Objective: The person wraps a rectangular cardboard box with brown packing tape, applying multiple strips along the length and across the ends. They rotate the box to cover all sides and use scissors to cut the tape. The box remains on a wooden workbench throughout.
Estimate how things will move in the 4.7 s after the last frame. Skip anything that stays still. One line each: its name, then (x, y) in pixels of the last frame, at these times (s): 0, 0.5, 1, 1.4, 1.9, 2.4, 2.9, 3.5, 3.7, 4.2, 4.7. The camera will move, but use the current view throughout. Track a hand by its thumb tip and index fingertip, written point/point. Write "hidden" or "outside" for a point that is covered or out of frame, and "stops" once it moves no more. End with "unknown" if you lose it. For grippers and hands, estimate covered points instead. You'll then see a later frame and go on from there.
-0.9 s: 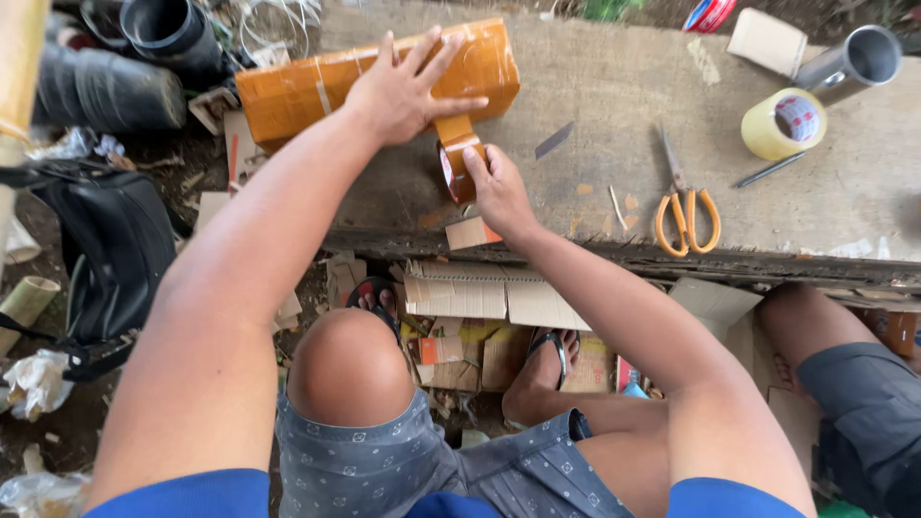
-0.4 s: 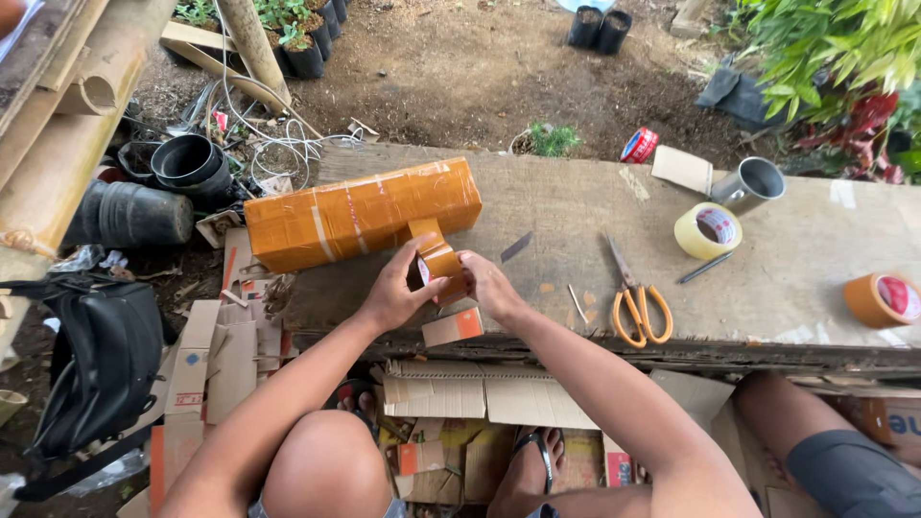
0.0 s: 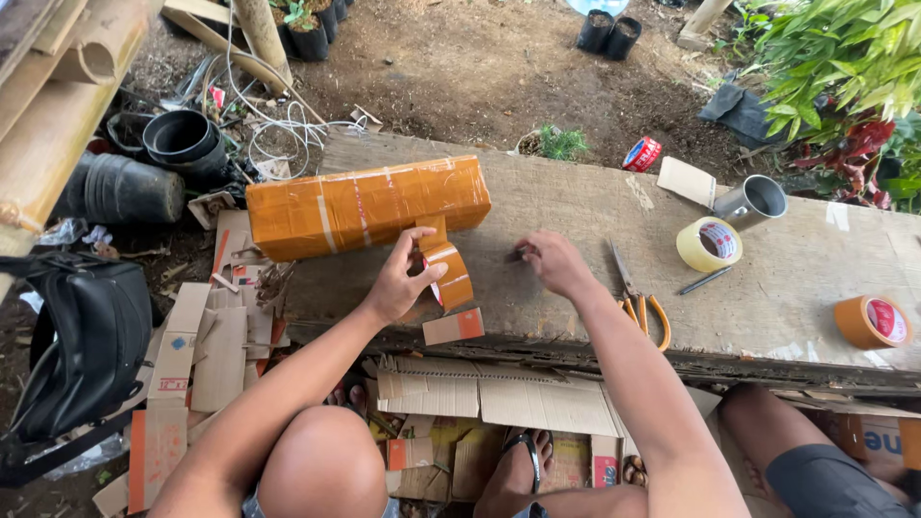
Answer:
long box wrapped in brown tape: (367, 207) (367, 207) (367, 207) (367, 207) (367, 207) (355, 218) (381, 212) (381, 212) (381, 212) (346, 199) (347, 220)
brown packing tape roll: (446, 273) (446, 275) (440, 276) (440, 279) (444, 282) (378, 364) (452, 315) outside hidden hidden hidden
small dark cutter blade: (515, 256) (514, 255) (446, 225) (441, 223) (479, 246) stops
left hand: (442, 270)/(436, 239) (442, 271)/(420, 248) (442, 273)/(423, 247) (441, 271)/(433, 250) (445, 270)/(446, 249) (383, 372)/(404, 307) (457, 368)/(467, 256) (453, 283)/(473, 196) (424, 238)/(408, 130) (423, 236)/(421, 150) (428, 246)/(430, 166)
right hand: (528, 257)/(521, 248) (527, 256)/(524, 248) (468, 224)/(459, 224) (464, 222)/(452, 219) (467, 233)/(477, 203) (427, 239)/(426, 165) (473, 280)/(459, 230) outside outside (645, 355)/(668, 335) (475, 323)/(470, 284)

